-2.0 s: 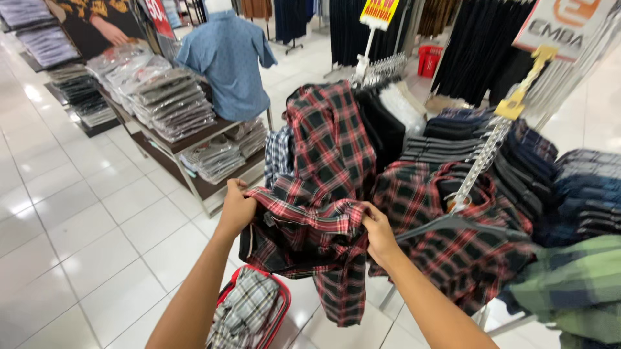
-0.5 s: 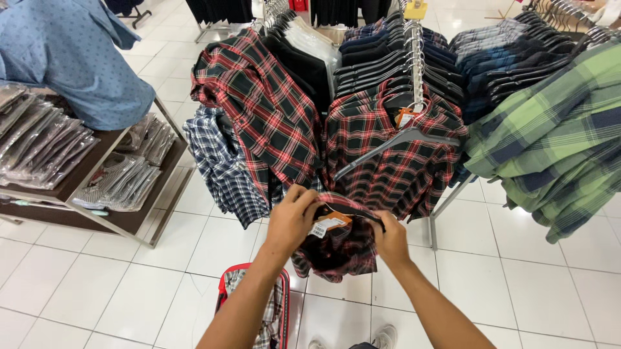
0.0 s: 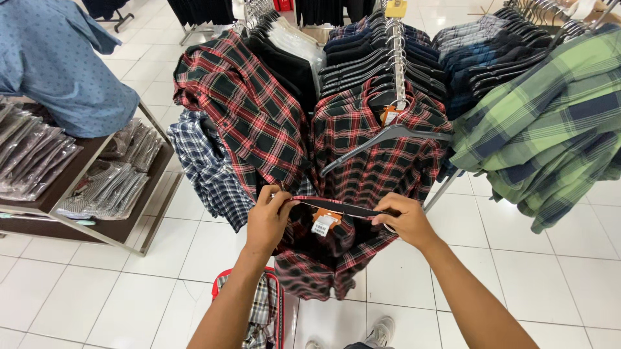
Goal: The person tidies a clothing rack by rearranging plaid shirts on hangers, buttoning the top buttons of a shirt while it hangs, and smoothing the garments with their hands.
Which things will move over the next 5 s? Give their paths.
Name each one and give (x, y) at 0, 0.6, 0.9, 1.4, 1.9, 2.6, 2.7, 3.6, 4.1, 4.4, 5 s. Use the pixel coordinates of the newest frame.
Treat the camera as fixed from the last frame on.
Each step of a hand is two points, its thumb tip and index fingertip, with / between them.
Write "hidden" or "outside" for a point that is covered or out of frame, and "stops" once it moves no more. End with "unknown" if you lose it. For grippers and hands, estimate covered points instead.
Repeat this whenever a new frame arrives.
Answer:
red and black plaid shirt: (325, 247) (358, 245) (381, 230) (402, 209) (391, 214) (347, 208) (341, 205) (354, 189) (367, 189) (369, 181) (386, 179)
dark gray plastic hanger: (395, 132) (395, 132) (395, 132) (395, 132) (395, 132) (392, 130) (392, 131) (401, 178) (386, 166) (395, 165) (430, 163)
left hand: (296, 200)/(289, 199) (341, 202)/(337, 202) (364, 191)/(361, 193) (379, 177)/(370, 183) (355, 186)/(353, 183) (336, 170)/(340, 167) (331, 167)/(335, 164) (347, 142)/(349, 140) (382, 157)/(385, 151) (349, 155)/(350, 132) (350, 143)/(347, 144)
right hand: (369, 220)/(372, 214) (402, 211)/(403, 208) (410, 220)/(414, 211) (420, 196)/(432, 194) (400, 185)/(400, 185) (388, 136)/(389, 130) (393, 135)/(391, 131) (406, 188)/(407, 187) (384, 172)/(389, 157) (393, 171)/(396, 165) (433, 170)/(431, 172)

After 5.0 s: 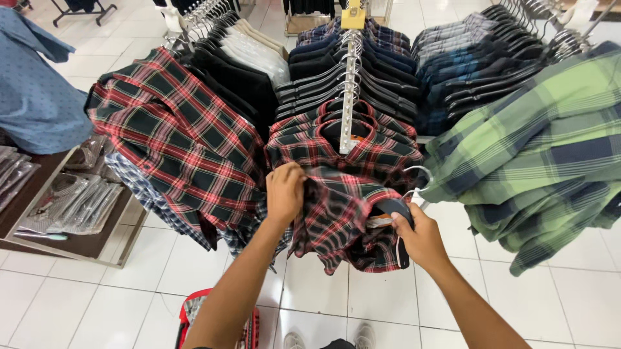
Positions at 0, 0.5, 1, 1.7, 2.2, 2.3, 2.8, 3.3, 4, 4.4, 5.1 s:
red and black plaid shirt: (344, 221) (353, 219) (355, 227) (359, 226) (360, 246) (358, 248) (342, 245) (344, 244) (367, 234) (370, 238) (351, 232)
dark gray plastic hanger: (392, 207) (402, 203) (413, 206) (404, 205) (377, 210) (373, 213) (352, 213) (317, 194) (354, 194) (369, 198) (347, 176)
left hand: (305, 178)/(303, 177) (314, 174)/(320, 161) (294, 188)/(301, 184) (284, 180)/(286, 172) (384, 228)/(388, 204) (379, 223)/(382, 209) (355, 223)/(362, 217) (318, 202)/(321, 192) (356, 200)/(358, 188) (368, 202)/(372, 189) (338, 180)/(338, 169)
right hand: (396, 215)/(395, 214) (407, 210)/(408, 205) (419, 212)/(418, 209) (410, 214)/(407, 212) (377, 219)/(376, 210) (382, 227)/(371, 208) (371, 235)/(368, 221) (392, 209)/(391, 209) (392, 227)/(390, 222) (392, 207)/(394, 194) (371, 190)/(377, 181)

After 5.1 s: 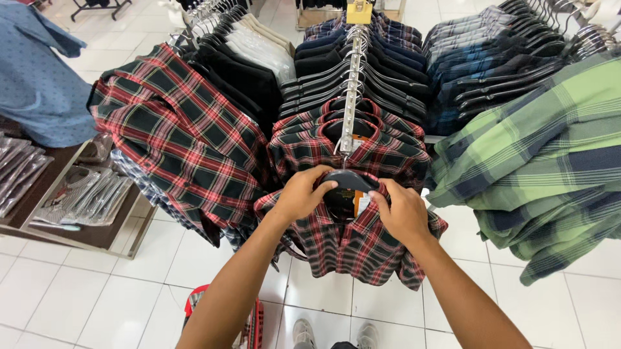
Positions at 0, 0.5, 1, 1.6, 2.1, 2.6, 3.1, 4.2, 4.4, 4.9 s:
red and black plaid shirt: (349, 238) (339, 227) (335, 216) (341, 215) (343, 219) (343, 224) (332, 218) (345, 217) (339, 221) (339, 219)
left hand: (337, 184)/(337, 171) (329, 188)/(331, 174) (285, 192)/(291, 180) (266, 195)/(266, 187) (254, 201)/(260, 198) (264, 215)/(261, 207) (261, 199)/(265, 187) (311, 196)/(324, 173) (316, 197)/(323, 172) (324, 190)/(321, 170)
right hand: (372, 194)/(379, 184) (380, 194)/(377, 191) (391, 201)/(392, 189) (412, 206)/(415, 196) (427, 223)/(426, 211) (421, 218)/(429, 209) (380, 205)/(388, 183) (380, 189)/(374, 172) (369, 187)/(372, 168) (366, 210)/(363, 184)

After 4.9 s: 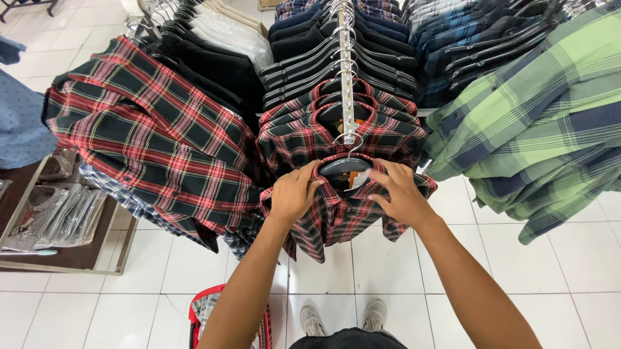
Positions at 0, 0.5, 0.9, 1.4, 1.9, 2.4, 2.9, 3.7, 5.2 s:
red and black plaid shirt: (344, 208) (347, 211) (347, 210) (343, 208) (349, 206) (343, 200) (346, 201) (338, 203) (359, 280)
left hand: (325, 180)/(319, 160) (325, 186)/(325, 180) (329, 182)/(318, 161) (325, 193)/(316, 160) (320, 187)/(318, 164) (268, 188)/(266, 174) (258, 206)/(257, 197) (293, 239)/(275, 220) (345, 335)/(334, 307)
right hand: (370, 195)/(366, 169) (365, 196)/(369, 191) (360, 191)/(364, 187) (370, 187)/(363, 176) (382, 179)/(382, 164) (421, 185)/(427, 175) (444, 205)/(448, 210) (328, 237)/(334, 216) (361, 344)/(362, 340)

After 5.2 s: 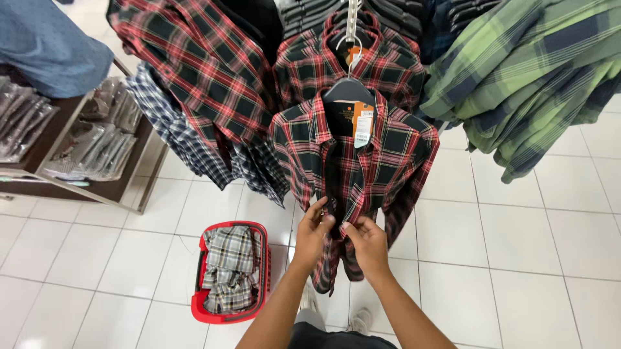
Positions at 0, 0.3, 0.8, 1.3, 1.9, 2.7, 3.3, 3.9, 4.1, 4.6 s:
red and black plaid shirt: (347, 174) (342, 168) (335, 164) (336, 163) (344, 157) stops
left hand: (331, 219)/(325, 199) (330, 212)/(331, 204) (329, 214)/(331, 210) (339, 212)/(339, 207) (349, 208)/(343, 203) (341, 207)/(342, 206) (343, 217)/(344, 205) (338, 212)/(335, 200) (342, 188)/(330, 180) (344, 187)/(342, 186)
right hand: (344, 223)/(345, 221) (342, 225)/(346, 221) (335, 219)/(337, 216) (350, 220)/(344, 214) (349, 210)/(346, 208) (350, 214)/(345, 217) (352, 214)/(347, 217) (349, 214)/(345, 217) (346, 218)/(342, 221) (344, 180)/(354, 175)

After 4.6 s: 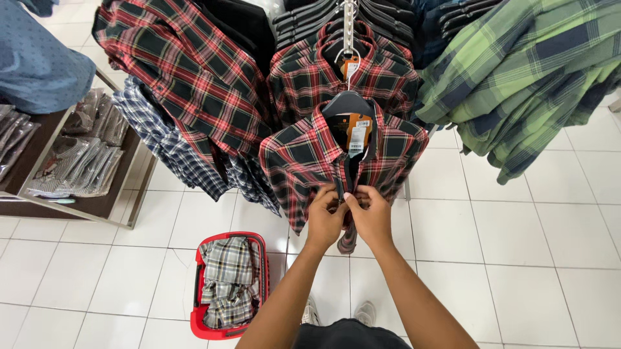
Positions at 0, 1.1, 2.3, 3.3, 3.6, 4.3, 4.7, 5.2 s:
left hand: (347, 202)/(345, 201) (342, 195)/(343, 186) (349, 204)/(348, 198) (353, 197)/(354, 190) (346, 194)/(350, 191) (348, 194)/(350, 191) (352, 196)/(353, 189) (350, 176)/(347, 179)
right hand: (347, 195)/(356, 189) (359, 199)/(354, 201) (362, 207)/(355, 205) (365, 198)/(355, 197) (356, 198)/(355, 196) (362, 196)/(355, 200) (361, 191)/(364, 187) (358, 195)/(358, 184)

